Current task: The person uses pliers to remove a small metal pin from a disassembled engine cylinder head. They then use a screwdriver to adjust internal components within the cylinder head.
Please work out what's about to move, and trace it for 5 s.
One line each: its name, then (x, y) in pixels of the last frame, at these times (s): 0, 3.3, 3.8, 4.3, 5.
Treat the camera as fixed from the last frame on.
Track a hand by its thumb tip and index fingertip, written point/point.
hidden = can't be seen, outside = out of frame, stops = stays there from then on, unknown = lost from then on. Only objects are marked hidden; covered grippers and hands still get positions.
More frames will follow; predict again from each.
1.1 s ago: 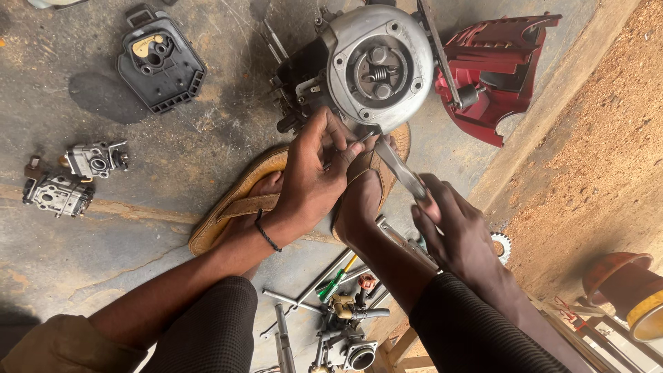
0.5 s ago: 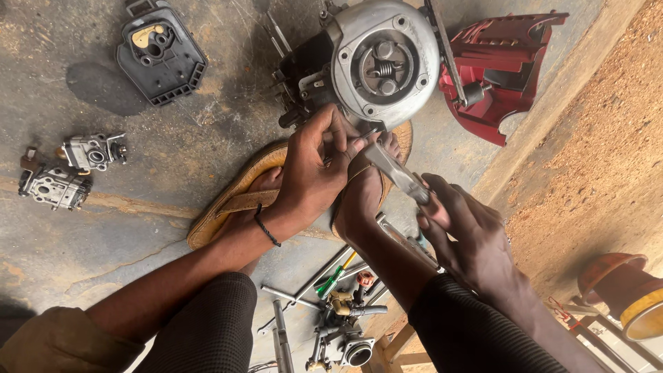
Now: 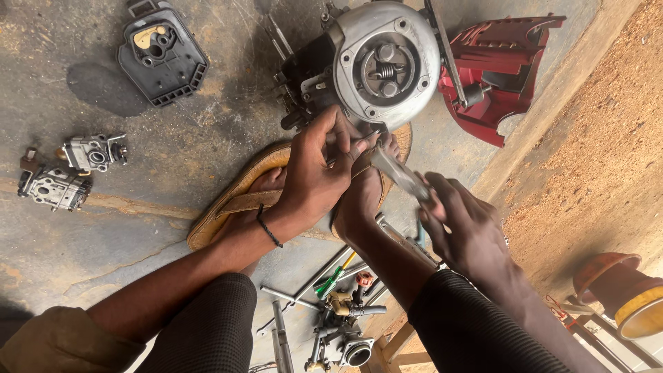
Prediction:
pliers with pink handles: (426, 196) hidden (347, 28) stops
small engine with silver housing: (373, 68) hidden (348, 82) (346, 79) (344, 76)
left hand: (361, 144)/(345, 146) (363, 157)/(379, 137) (350, 161)/(349, 147) (345, 160)/(346, 151) (351, 159)/(351, 150)

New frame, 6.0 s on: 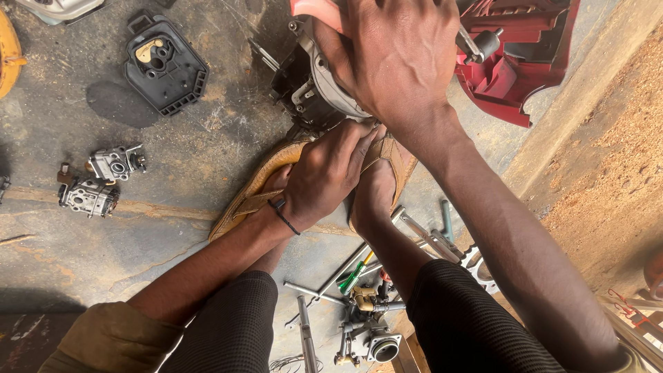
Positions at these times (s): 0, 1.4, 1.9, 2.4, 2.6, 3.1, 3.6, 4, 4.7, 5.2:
pliers with pink handles: (321, 12) (325, 10) (327, 9) (323, 10) (322, 12) (323, 12) (323, 13) (324, 13) (329, 21) (429, 194)
small metal hex key: hidden (378, 144) (383, 142) (377, 134) (378, 130) (367, 122) (378, 133) (387, 130) (395, 135) (400, 138)
small engine with silver housing: (329, 67) (336, 73) (337, 70) (332, 67) (331, 68) (331, 68) (332, 69) (331, 67) (346, 66) (361, 62)
left hand: (373, 140)/(374, 124) (381, 156)/(380, 156) (370, 139)/(376, 123) (364, 130)/(370, 118) (368, 128)/(371, 116) (378, 124)/(366, 123) (369, 127)/(372, 117) (376, 134)/(381, 114) (367, 141)/(390, 123) (365, 140)/(377, 124)
right hand: (317, 20)/outside (326, 22)/outside (325, 14)/(356, 0) (317, 18)/outside (314, 18)/(354, 3) (312, 13)/outside (315, 13)/outside (312, 16)/(352, 5) (330, 36)/(357, 16) (446, 224)/(442, 174)

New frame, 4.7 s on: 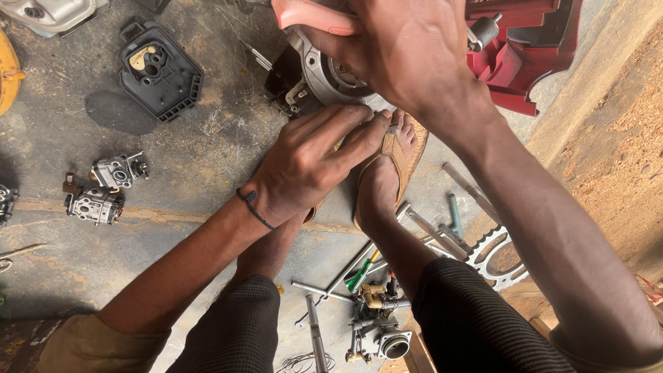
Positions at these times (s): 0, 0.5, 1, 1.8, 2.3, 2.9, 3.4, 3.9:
pliers with pink handles: (316, 17) (427, 191) (479, 241) (471, 212) (440, 200) (458, 183) (450, 185) (519, 226)
small metal hex key: (391, 131) (397, 134) (392, 130) (398, 131) (405, 132) (402, 134) (399, 129) (406, 124)
small engine with silver housing: (337, 62) (352, 57) (348, 56) (348, 59) (349, 60) (348, 62) (343, 62) (347, 55)
left hand: (363, 139)/(384, 120) (360, 138)/(371, 120) (368, 134)/(381, 121) (373, 138)/(380, 124) (375, 134)/(381, 122) (374, 130)/(381, 121) stops
right hand: (318, 32)/(345, 10) (445, 221)/(440, 170) (460, 230)/(458, 195) (449, 222)/(443, 212) (447, 221)/(443, 196) (398, 173)/(385, 169) (363, 147)/(347, 153) (361, 142)/(346, 144)

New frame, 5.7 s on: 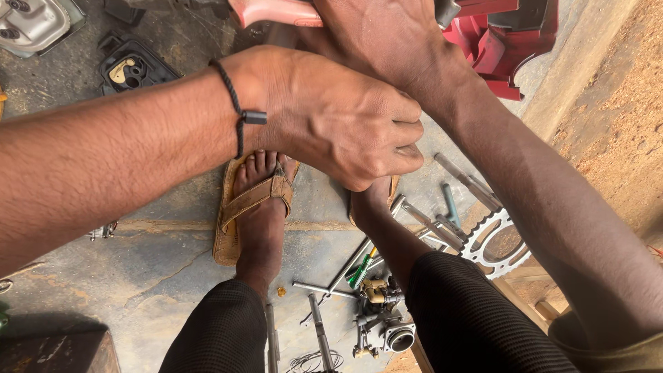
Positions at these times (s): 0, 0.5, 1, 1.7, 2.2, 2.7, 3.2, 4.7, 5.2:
pliers with pink handles: hidden outside (612, 76) (485, 215) (490, 222) (494, 218) (496, 209) (497, 218) (500, 192)
small metal hex key: hidden hidden (379, 130) (411, 152) (409, 158) (410, 155) (411, 157) (407, 156) (400, 172)
small engine with silver housing: hidden (322, 52) (352, 63) (364, 61) (364, 64) (365, 65) (366, 67) (369, 62) (347, 72)
left hand: (365, 130)/(358, 118) (365, 141)/(373, 131) (326, 149)/(407, 55) (363, 158)/(437, 91) (385, 132)/(411, 91) (388, 133)/(418, 92) (398, 134)/(417, 100) (382, 143)/(412, 99) (377, 136)/(408, 99)

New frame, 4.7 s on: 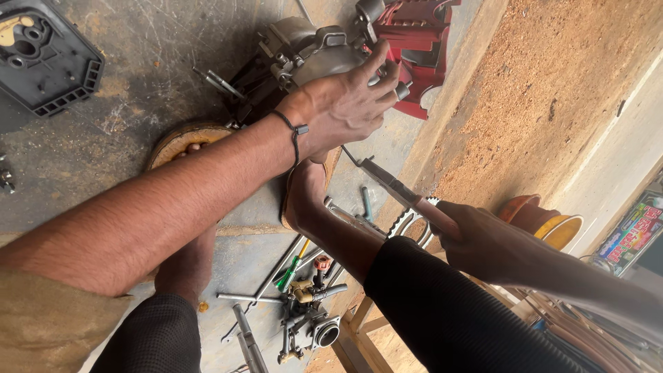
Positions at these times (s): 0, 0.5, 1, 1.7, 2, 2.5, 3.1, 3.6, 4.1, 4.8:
pliers with pink handles: (425, 208) (429, 171) (440, 186) (405, 218) (365, 198) (326, 209) (283, 190) (357, 174) (383, 135) (385, 146)
small metal hex key: (352, 157) (364, 153) (362, 150) (373, 148) (330, 147) (257, 185) (228, 167) (207, 155) (160, 137) (134, 196)
small engine with silver housing: (316, 70) (296, 78) (305, 82) (324, 83) (321, 74) (329, 65) (331, 56) (326, 57) (326, 57) (332, 72)
left hand: (332, 145)/(358, 105) (327, 138)/(355, 104) (326, 131)/(369, 110) (320, 125)/(382, 83) (337, 133)/(378, 87) (321, 112)/(384, 75) (345, 121)/(382, 27) (195, 171)/(192, 142) (176, 155)/(171, 135) (377, 125)/outside
right hand: (309, 148)/(299, 151) (454, 197)/(479, 158) (477, 202)/(483, 171) (408, 254)/(405, 234) (396, 234)/(392, 213) (353, 217)/(345, 204) (320, 206)/(298, 184) (401, 173)/(372, 166) (409, 144)/(406, 128) (368, 93)/(368, 83)

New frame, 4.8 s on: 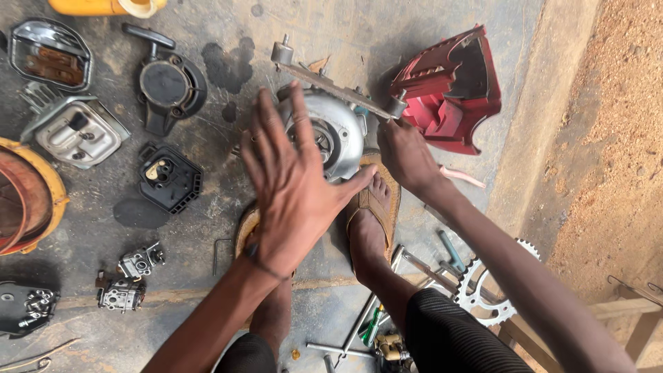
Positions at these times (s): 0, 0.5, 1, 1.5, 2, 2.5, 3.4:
small engine with silver housing: (321, 135) (322, 133) (328, 156) (320, 150) (317, 150) (316, 154) (322, 151)
red plastic engine cover: (450, 93) (456, 109) (475, 89) (437, 86) stops
screwdriver with teal T-handle: hidden hidden (397, 110) (478, 129) (355, 105) (270, 86) (252, 95)
left hand: (362, 174)/(281, 85) (360, 177)/(315, 66) (340, 218)/(355, 105) (364, 183)/(342, 97) (344, 187)/(263, 112) (331, 198)/(258, 116) (334, 195)/(266, 109)
right hand: (384, 138)/(383, 129) (365, 104)/(366, 93) (390, 118)/(400, 94) (489, 135)/(508, 115) (386, 104)/(387, 72) (293, 83)/(275, 54) (262, 92)/(249, 87)

